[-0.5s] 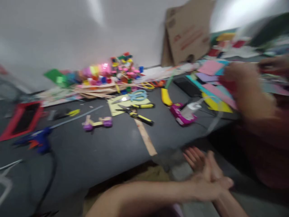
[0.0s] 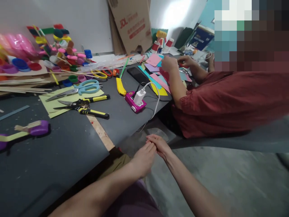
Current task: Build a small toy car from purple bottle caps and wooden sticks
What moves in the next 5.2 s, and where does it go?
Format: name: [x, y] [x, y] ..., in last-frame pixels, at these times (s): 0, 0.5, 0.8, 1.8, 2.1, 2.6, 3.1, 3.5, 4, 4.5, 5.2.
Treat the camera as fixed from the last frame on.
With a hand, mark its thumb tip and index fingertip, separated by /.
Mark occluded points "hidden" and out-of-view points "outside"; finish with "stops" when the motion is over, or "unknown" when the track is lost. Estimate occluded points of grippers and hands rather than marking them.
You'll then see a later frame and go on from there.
toy car of purple caps and wooden sticks: [19, 134] [19, 134] [19, 134] [19, 134] [19, 134] [19, 134] [19, 134] [19, 134] [28, 125] [26, 121] [14, 121]
left hand: [153, 169]/[159, 150] [149, 165]/[150, 153] [148, 152]/[144, 141] unknown
right hand: [148, 134]/[146, 133] [156, 133]/[155, 131] [155, 136]/[148, 138] [157, 142]/[149, 140] [144, 151]/[140, 138] [146, 146]/[142, 141] [127, 126]/[122, 121] [56, 131]/[49, 112] [54, 121]/[48, 112] [51, 115]/[48, 108] [97, 111]/[97, 110]

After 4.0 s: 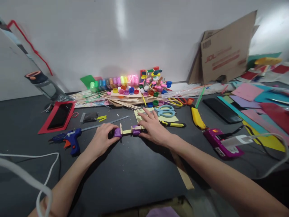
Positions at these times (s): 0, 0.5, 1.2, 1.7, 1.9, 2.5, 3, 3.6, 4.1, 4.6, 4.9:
left hand: [119, 135]/[119, 130] [119, 133]/[119, 125] [120, 131]/[117, 121] [120, 132]/[118, 122] [120, 133]/[118, 122] [118, 133]/[116, 120] [119, 132]/[120, 124] [122, 137]/[119, 122] [120, 134]/[120, 127] [122, 135]/[121, 125] [112, 129]/[113, 134]
right hand: [140, 134]/[138, 126] [139, 129]/[138, 123] [171, 139]/[172, 137] [170, 127]/[171, 128] [154, 123]/[156, 126] [139, 115]/[139, 110] [148, 128]/[148, 129] [146, 133]/[145, 126] [145, 132]/[144, 132] [145, 144]/[148, 146] [142, 150]/[145, 151]

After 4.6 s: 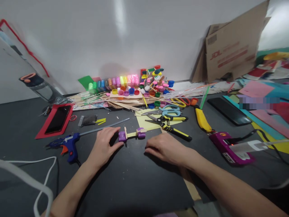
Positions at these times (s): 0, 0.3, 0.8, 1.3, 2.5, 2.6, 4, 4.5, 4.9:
clear bag of black clay: [88, 121] [88, 121] [88, 121] hidden [92, 118] [92, 118] hidden [103, 116] [103, 116]
left hand: [122, 140]/[120, 129] [111, 134]/[111, 139] [119, 131]/[122, 123] [96, 91]/[93, 86] [91, 124]/[94, 117] [91, 124]/[94, 117] [141, 87]/[141, 82] [95, 76]/[91, 71] unknown
right hand: [146, 149]/[150, 151] [143, 156]/[146, 157] [143, 155]/[145, 158] [145, 152]/[147, 156] [146, 154]/[149, 154] [146, 154]/[149, 153] [151, 148]/[153, 149] [152, 144]/[152, 148] [149, 142]/[150, 147]

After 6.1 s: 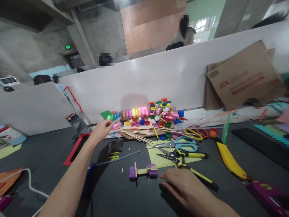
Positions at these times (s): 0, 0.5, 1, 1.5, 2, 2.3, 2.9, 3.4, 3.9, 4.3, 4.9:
clear bag of pink clay: [116, 124] [159, 183] [162, 194] [166, 195] [167, 193] [167, 193] [168, 194] [175, 209] [174, 210] [167, 192] [174, 208]
left hand: [117, 126]/[116, 123] [155, 177]/[158, 177] [160, 187]/[159, 189] [170, 182]/[167, 189] [175, 189]/[168, 191] [171, 186]/[164, 192] [174, 189]/[167, 199] outside [181, 210]/outside [175, 199]/[173, 212] [178, 207]/outside
right hand: [163, 181]/[162, 184] [166, 178]/[166, 187] [163, 182]/[166, 192] [164, 189]/[171, 197] [162, 188]/[168, 193] [164, 192]/[167, 195] [164, 198]/[170, 197] outside [171, 211]/[183, 215] [170, 211]/[176, 204] [174, 214]/[180, 216]

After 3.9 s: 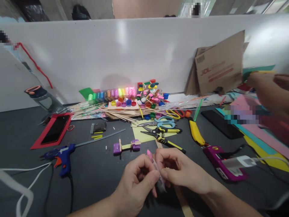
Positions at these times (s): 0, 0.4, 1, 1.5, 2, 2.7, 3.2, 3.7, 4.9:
clear bag of pink clay: [156, 171] [151, 158] [156, 170] [159, 177] [152, 161] [153, 148] [153, 149] [154, 156] [151, 155]
left hand: [163, 170]/[155, 178] [157, 163]/[154, 172] [160, 168]/[155, 180] [160, 177]/[152, 187] [142, 162]/[146, 172] [138, 151]/[142, 154] [137, 150]/[150, 149] [151, 158]/[157, 150] [152, 161]/[159, 146]
right hand: [154, 172]/[163, 173] [152, 173]/[158, 167] [156, 174]/[160, 175] [160, 179]/[166, 179] [170, 151]/[169, 153] [160, 151]/[155, 144] [161, 152]/[152, 133] [162, 151]/[152, 145] [160, 147]/[160, 153]

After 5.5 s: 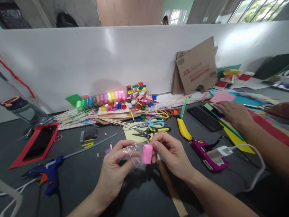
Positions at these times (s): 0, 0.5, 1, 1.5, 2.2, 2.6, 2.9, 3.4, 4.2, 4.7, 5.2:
clear bag of pink clay: [141, 154] [142, 160] [139, 163] [142, 162] [140, 162] stops
left hand: [139, 155]/[142, 155] [143, 161]/[146, 151] [142, 157]/[144, 155] [140, 158]/[142, 157] [142, 158]/[142, 158] [140, 156]/[141, 157] [140, 155]/[142, 153] [141, 157]/[141, 158] [135, 156]/[137, 158] [140, 157]/[140, 156] [143, 161]/[143, 155]
right hand: [152, 141]/[152, 149] [147, 148]/[151, 157] [144, 150]/[147, 158] [147, 150]/[148, 158] [141, 152]/[142, 158] [146, 148]/[146, 154] [145, 149]/[145, 156] [147, 147]/[146, 153] [148, 146]/[147, 153] [147, 146]/[146, 152] [146, 146]/[146, 153]

